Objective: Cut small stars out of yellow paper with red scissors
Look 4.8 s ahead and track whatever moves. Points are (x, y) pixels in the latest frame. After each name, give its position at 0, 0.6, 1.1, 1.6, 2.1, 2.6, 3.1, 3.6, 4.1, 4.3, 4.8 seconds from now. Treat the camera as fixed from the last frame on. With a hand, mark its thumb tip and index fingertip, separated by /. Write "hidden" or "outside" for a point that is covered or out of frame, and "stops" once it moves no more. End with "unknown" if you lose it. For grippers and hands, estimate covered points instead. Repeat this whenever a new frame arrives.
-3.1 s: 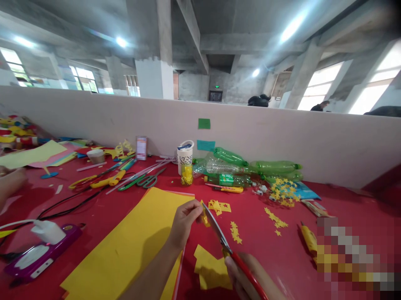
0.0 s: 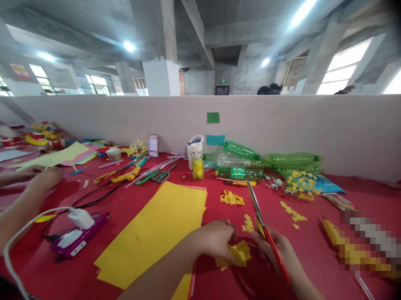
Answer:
red-handled scissors: (263, 227) (261, 224) (263, 228) (262, 227) (268, 225) (257, 239) (253, 239) stops
pile of yellow paper strips: (235, 255) (233, 249) (243, 247) (229, 252) (225, 251) stops
yellow paper strip: hidden hidden hidden hidden (245, 243) (222, 208) (225, 205) stops
left hand: (237, 266)/(234, 244) (230, 258)/(231, 242) (243, 259)/(241, 245) (238, 250)/(239, 245) (256, 242)/(252, 240) (226, 202)/(223, 209) (228, 205)/(226, 216) stops
right hand: (249, 230)/(259, 242) (251, 231)/(260, 242) (252, 235)/(262, 243) (253, 235)/(262, 243) (256, 232)/(259, 239) (251, 254)/(263, 257) (249, 255)/(262, 266) (251, 244)/(260, 266) (248, 244)/(259, 265) (249, 244)/(258, 266) (249, 248)/(253, 263)

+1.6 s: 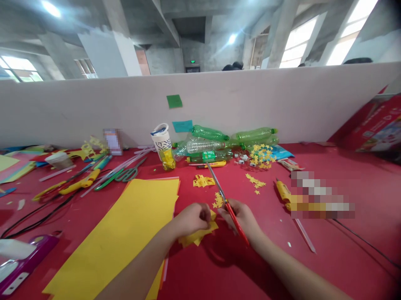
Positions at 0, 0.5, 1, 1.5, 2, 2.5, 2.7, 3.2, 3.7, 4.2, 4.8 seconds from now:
red-handled scissors: (226, 203) (230, 200) (222, 214) (216, 216) stops
yellow paper strip: hidden (211, 221) (187, 195) (189, 191) (189, 191) (188, 191) (188, 191) (188, 192) (188, 193) (186, 204) (198, 207)
left hand: (207, 228)/(209, 223) (219, 217)/(217, 216) (190, 188)/(188, 195) (192, 191)/(190, 202) (192, 191)/(191, 201) (191, 190)/(190, 202) (191, 191)/(190, 201) (190, 190)/(190, 201) (190, 191)/(191, 201) (187, 189)/(185, 200) (189, 192)/(189, 203)
right hand: (219, 212)/(226, 216) (219, 209)/(223, 214) (216, 229)/(227, 228) (211, 232)/(224, 237) (209, 223)/(221, 238) (208, 223)/(221, 237) (209, 222)/(221, 237) (210, 226)/(218, 236) unknown

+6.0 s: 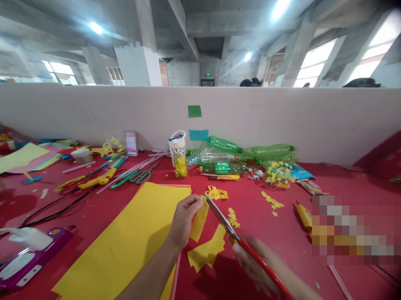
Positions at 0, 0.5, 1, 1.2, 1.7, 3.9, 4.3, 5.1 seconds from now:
red-handled scissors: (234, 235) (240, 229) (230, 236) stops
yellow paper strip: (199, 220) (207, 208) (192, 199) (189, 199) (185, 197) (192, 215) (190, 214) (188, 186)
left hand: (202, 200)/(201, 206) (219, 214)/(222, 226) (200, 199)/(207, 208) (200, 198)/(204, 209) (200, 199)/(203, 213) (207, 204)/(208, 224) (204, 202)/(207, 224) (198, 197)/(200, 205)
right hand: (232, 240)/(241, 260) (243, 239)/(234, 259) (227, 243)/(238, 265) (228, 244)/(238, 268) (229, 244)/(240, 269) (230, 253)/(224, 245) (233, 250)/(226, 244) unknown

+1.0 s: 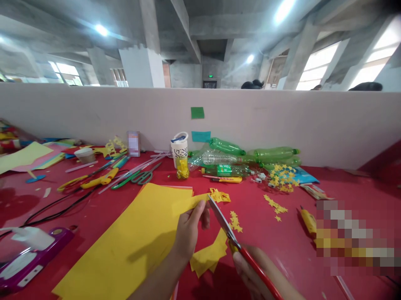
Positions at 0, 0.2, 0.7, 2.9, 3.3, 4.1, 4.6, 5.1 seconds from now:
yellow paper strip: (194, 202) (191, 202) (187, 200) (194, 218) (192, 217) (191, 189) (196, 187) (198, 186)
left hand: (203, 202)/(210, 212) (203, 201)/(207, 213) (203, 202)/(206, 216) (210, 207)/(211, 228) (207, 205)/(210, 228) (201, 200)/(203, 208) stops
right hand: (231, 249)/(242, 272) (232, 249)/(242, 275) (232, 250)/(243, 276) (233, 258)/(226, 249) (236, 255)/(228, 249) unknown

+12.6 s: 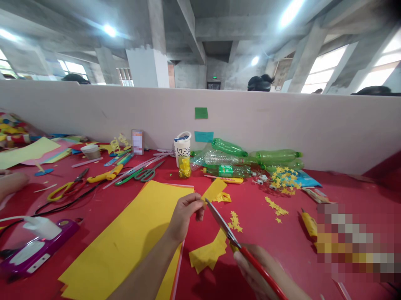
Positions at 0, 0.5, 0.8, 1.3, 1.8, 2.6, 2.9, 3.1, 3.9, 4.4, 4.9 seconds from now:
yellow paper strip: (214, 190) (219, 197) (221, 199) (220, 212) (221, 216) (220, 219) (219, 220) (219, 219) (222, 208) (224, 204) (223, 204)
left hand: (203, 201)/(203, 209) (204, 200)/(204, 208) (203, 198)/(203, 206) (203, 199)/(203, 206) (203, 201)/(203, 207) (203, 202)/(202, 207) (202, 202)/(201, 208) (202, 203)/(200, 208) (202, 199)/(204, 211) (204, 204)/(203, 218) (204, 204)/(204, 219)
right hand: (231, 256)/(234, 264) (235, 254)/(230, 251) unknown

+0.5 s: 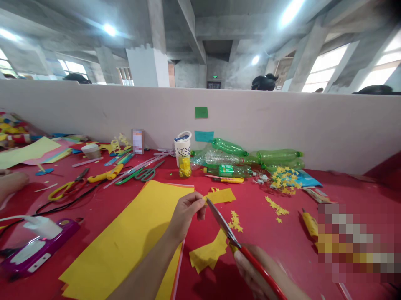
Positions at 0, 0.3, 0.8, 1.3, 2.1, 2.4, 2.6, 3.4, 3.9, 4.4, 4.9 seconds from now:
yellow paper strip: (220, 197) (221, 199) (220, 212) (221, 216) (220, 219) (219, 219) (219, 219) (223, 208) stops
left hand: (204, 200)/(204, 207) (204, 198)/(203, 206) (203, 198)/(204, 205) (204, 200)/(203, 207) (203, 201)/(202, 206) (202, 202)/(201, 207) (202, 202)/(200, 208) (203, 199)/(205, 211) (205, 203)/(204, 217) stops

